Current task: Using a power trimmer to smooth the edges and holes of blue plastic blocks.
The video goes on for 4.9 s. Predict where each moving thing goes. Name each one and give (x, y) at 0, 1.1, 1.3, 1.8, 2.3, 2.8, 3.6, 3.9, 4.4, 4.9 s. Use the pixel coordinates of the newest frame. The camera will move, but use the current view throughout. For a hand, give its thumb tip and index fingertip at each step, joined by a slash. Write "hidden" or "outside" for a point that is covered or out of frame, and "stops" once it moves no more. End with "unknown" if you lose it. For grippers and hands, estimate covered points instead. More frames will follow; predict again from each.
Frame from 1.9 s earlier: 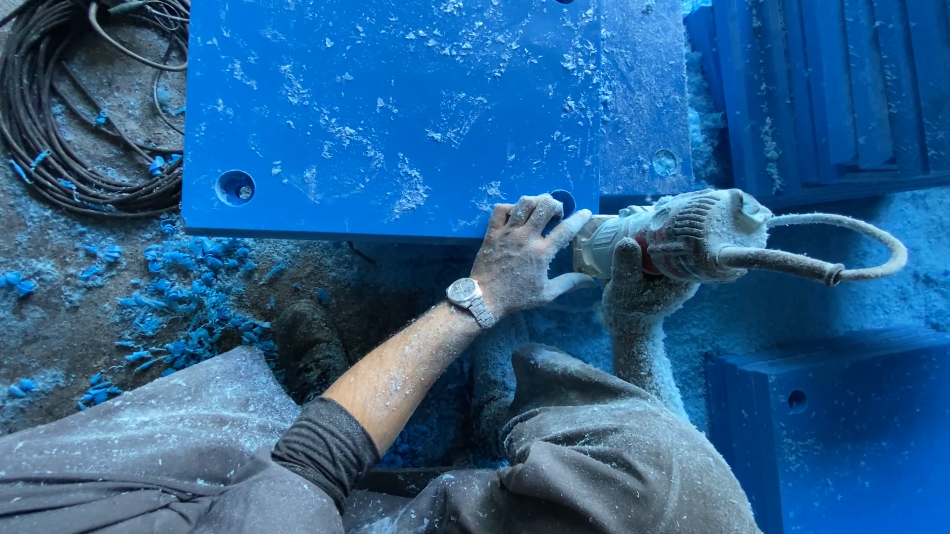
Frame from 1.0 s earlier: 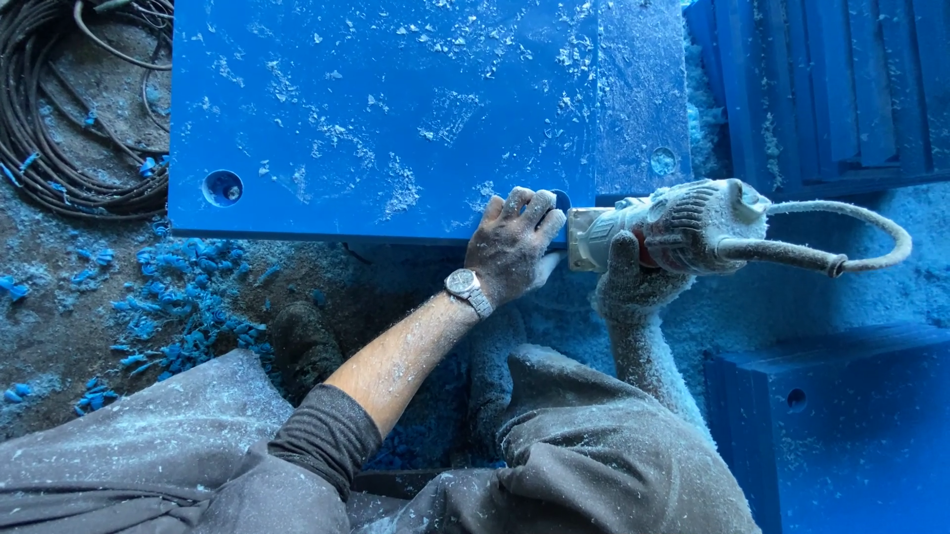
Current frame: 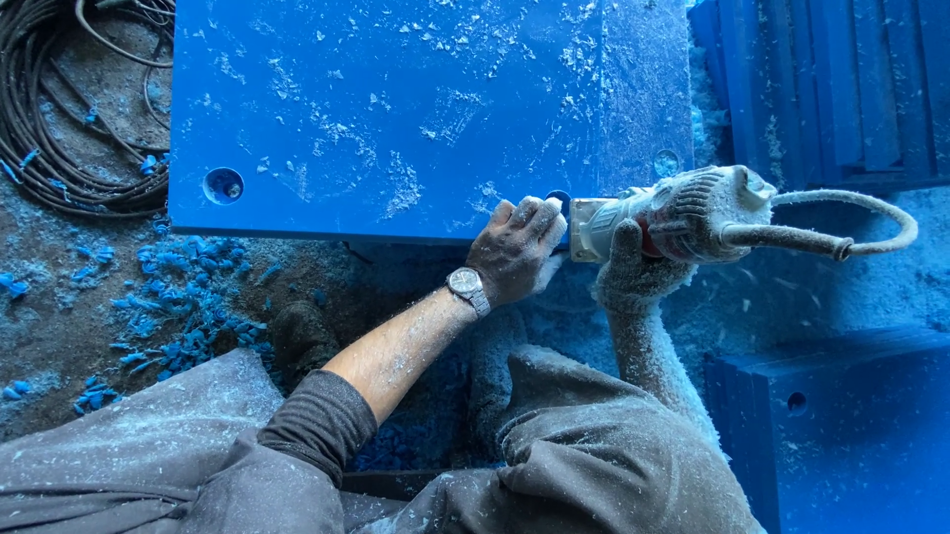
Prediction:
corded power trimmer: (675, 217) (676, 202) (677, 200) (677, 191) (675, 182) (676, 173) (679, 158) (679, 152) (678, 144) (681, 135)
left hand: (559, 263)/(558, 219) (565, 265)/(556, 223) (567, 265)/(556, 220) (573, 264)/(557, 222) (577, 262)/(557, 225) stops
right hand: (627, 226)/(676, 199) (627, 212)/(675, 188) (629, 209)/(672, 185) (628, 201)/(677, 176) (627, 192)/(675, 169) (628, 182)/(679, 163) (627, 169)/(684, 149) (629, 162)/(683, 144) (631, 156)/(688, 139) (629, 149)/(696, 132)

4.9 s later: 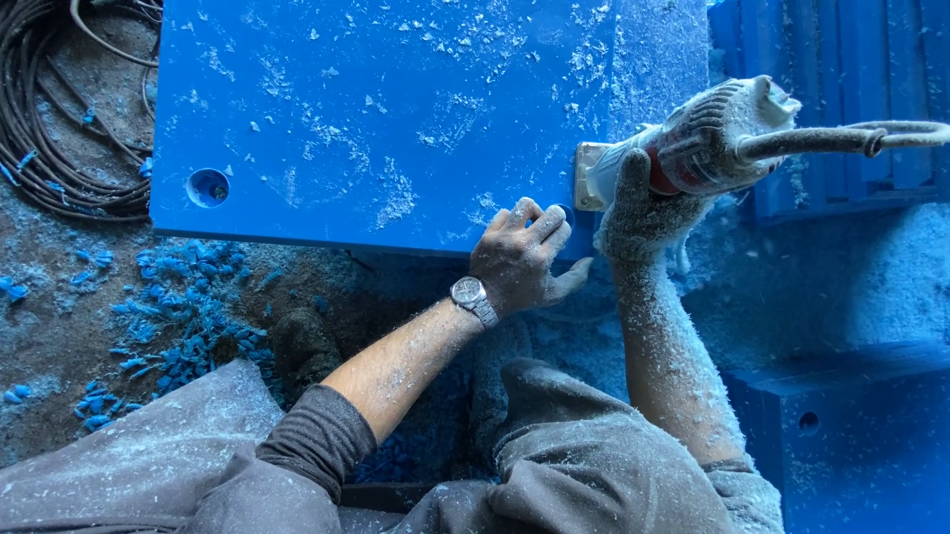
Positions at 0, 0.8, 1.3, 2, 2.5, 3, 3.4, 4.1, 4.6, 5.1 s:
corded power trimmer: (687, 144) (691, 130) (695, 119) (699, 104) (705, 91) (708, 80) (710, 71) (714, 61) (717, 52) (720, 44)
right hand: (634, 158)/(703, 141) (640, 143)/(723, 132) (642, 130)/(742, 121) (647, 117)/(719, 102) (649, 108)/(720, 95) (654, 97)/(723, 84) (649, 89)/(730, 74) (661, 79)/(731, 65) (662, 68)/(739, 51) (668, 59)/(743, 43)

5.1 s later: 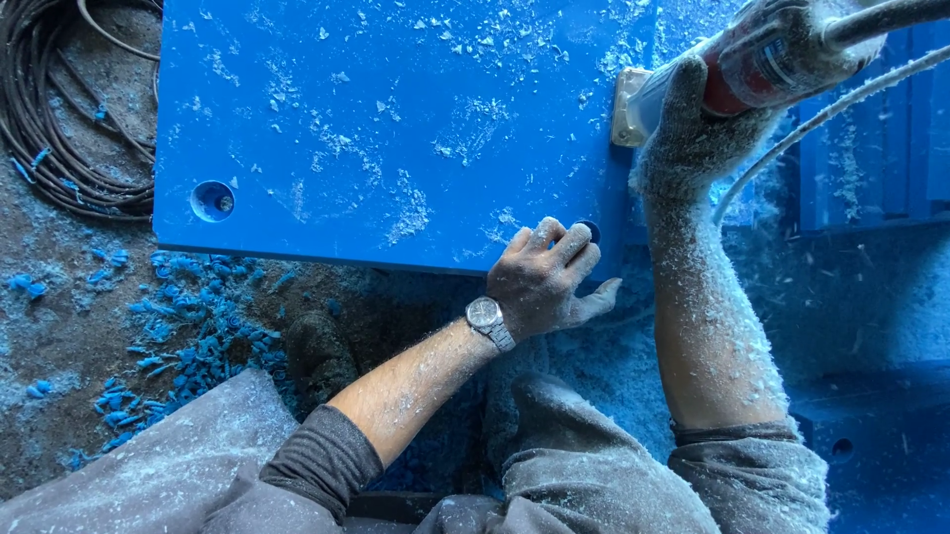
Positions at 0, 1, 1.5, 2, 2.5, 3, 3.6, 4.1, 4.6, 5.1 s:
blue plastic block with corner holes: (401, 117) (399, 117) (398, 114) (402, 114) (406, 114) (408, 114) (401, 113) (418, 105) (415, 107) (400, 117)
corded power trimmer: (745, 62) (755, 45) (759, 39) (763, 34) (767, 26) (773, 20) (760, 77) (721, 174) (733, 149) (730, 151)
left hand: (616, 290)/(586, 256) (618, 292)/(589, 257) (616, 293)/(589, 258) (618, 295)/(591, 259) (621, 296)/(593, 261) (623, 300)/(595, 262) (605, 322)/(582, 273) (541, 374)/(511, 321) (621, 65)/(620, 23) (627, 42)/(625, 20)
right hand: (689, 77)/(770, 61) (700, 58)/(789, 39) (703, 51)/(794, 31) (708, 43)/(804, 30) (717, 31)/(811, 21) (723, 32)/(819, 19) (707, 84)/(750, 70) (670, 174)/(733, 157) (675, 154)/(742, 130) (666, 155)/(737, 127)

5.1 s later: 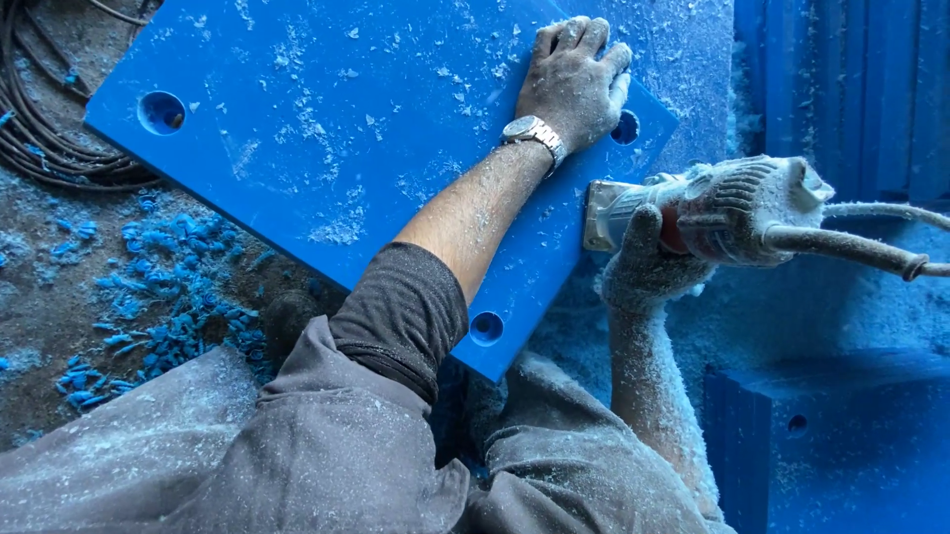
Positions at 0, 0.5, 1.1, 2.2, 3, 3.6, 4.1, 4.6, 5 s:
blue plastic block with corner holes: (389, 126) (388, 126) (387, 127) (360, 131) (369, 128) (376, 126) stops
corded power trimmer: (707, 212) (712, 206) (719, 199) (701, 197) (712, 195) (720, 183) (730, 172) (737, 165) (742, 158)
left hand: (624, 76)/(625, 50) (625, 79)/(626, 48) (627, 135)/(622, 54) (638, 119)/(632, 120) (594, 68)/(602, 50) (612, 76)/(626, 62) (612, 76)/(629, 54) (619, 75)/(635, 53) (620, 73)/(637, 51)
right hand: (647, 209)/(717, 187) (653, 204)/(726, 192) (658, 196)/(727, 183) (644, 195)/(712, 184) (654, 195)/(723, 189) (661, 179)/(727, 175) (670, 166)/(732, 160) (676, 161)/(748, 160) (683, 156)/(760, 155)

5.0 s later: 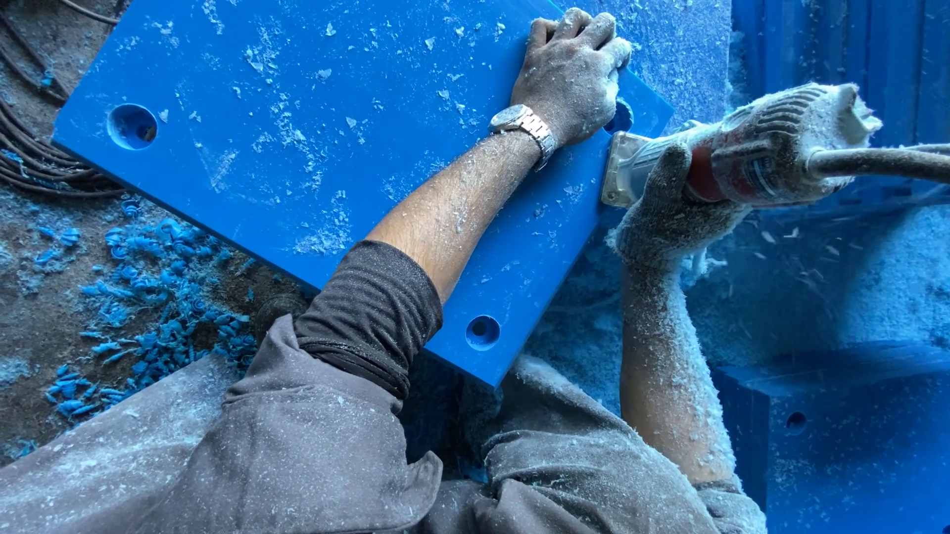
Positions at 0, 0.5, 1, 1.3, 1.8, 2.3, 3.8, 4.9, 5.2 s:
corded power trimmer: (735, 153) (743, 144) (753, 135) (758, 127) (771, 117) (778, 105) (789, 82) (792, 66) (799, 52)
right hand: (676, 152)/(752, 149) (683, 144)/(763, 143) (689, 136)/(765, 131) (694, 128)/(774, 123) (705, 116)/(792, 118) (712, 107)/(809, 111) (733, 74)/(819, 74) (740, 58)/(835, 62) (746, 46)/(847, 38)

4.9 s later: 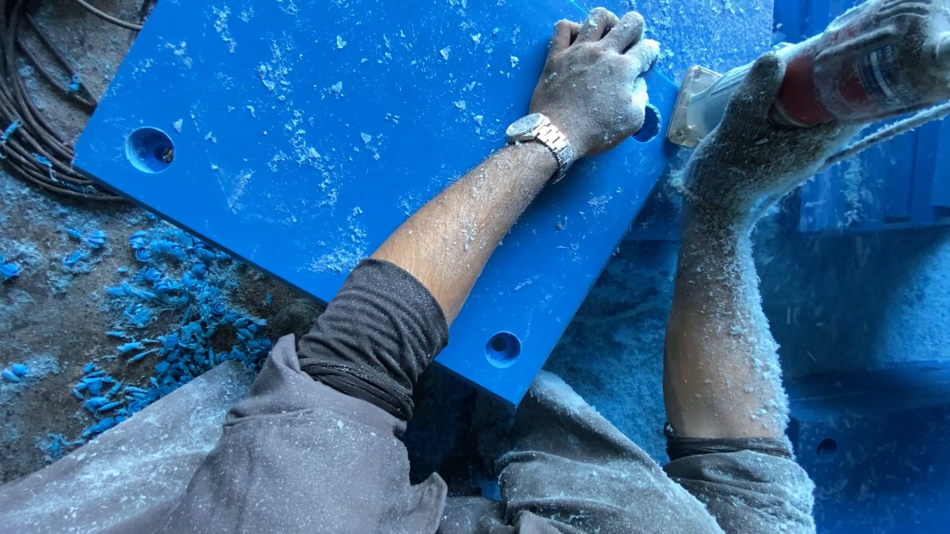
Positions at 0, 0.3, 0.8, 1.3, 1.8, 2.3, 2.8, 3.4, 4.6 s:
blue plastic block with corner holes: (390, 142) (395, 141) (395, 149) (389, 144) (398, 141) (401, 154) (415, 154) (498, 127) (484, 136)
corded power trimmer: (821, 77) (828, 63) (745, 232) (771, 171) (814, 102) (868, 131) (868, 343) (740, 365) (732, 353)
left hand: (635, 83)/(651, 42) (636, 83)/(652, 44) (633, 89)/(646, 58) (632, 91)/(645, 63) (634, 94)/(647, 61) (652, 187)/(643, 144) (598, 290)/(644, 225) (578, 344)/(617, 275) (613, 368)/(618, 290)
right hand: (767, 69)/(867, 74) (773, 57)/(880, 49) (693, 214)/(833, 254) (714, 170)/(779, 163) (760, 93)/(861, 93) (821, 114)/(915, 114) (851, 326)/(897, 313) (733, 354)/(798, 334) (673, 348)/(761, 327)

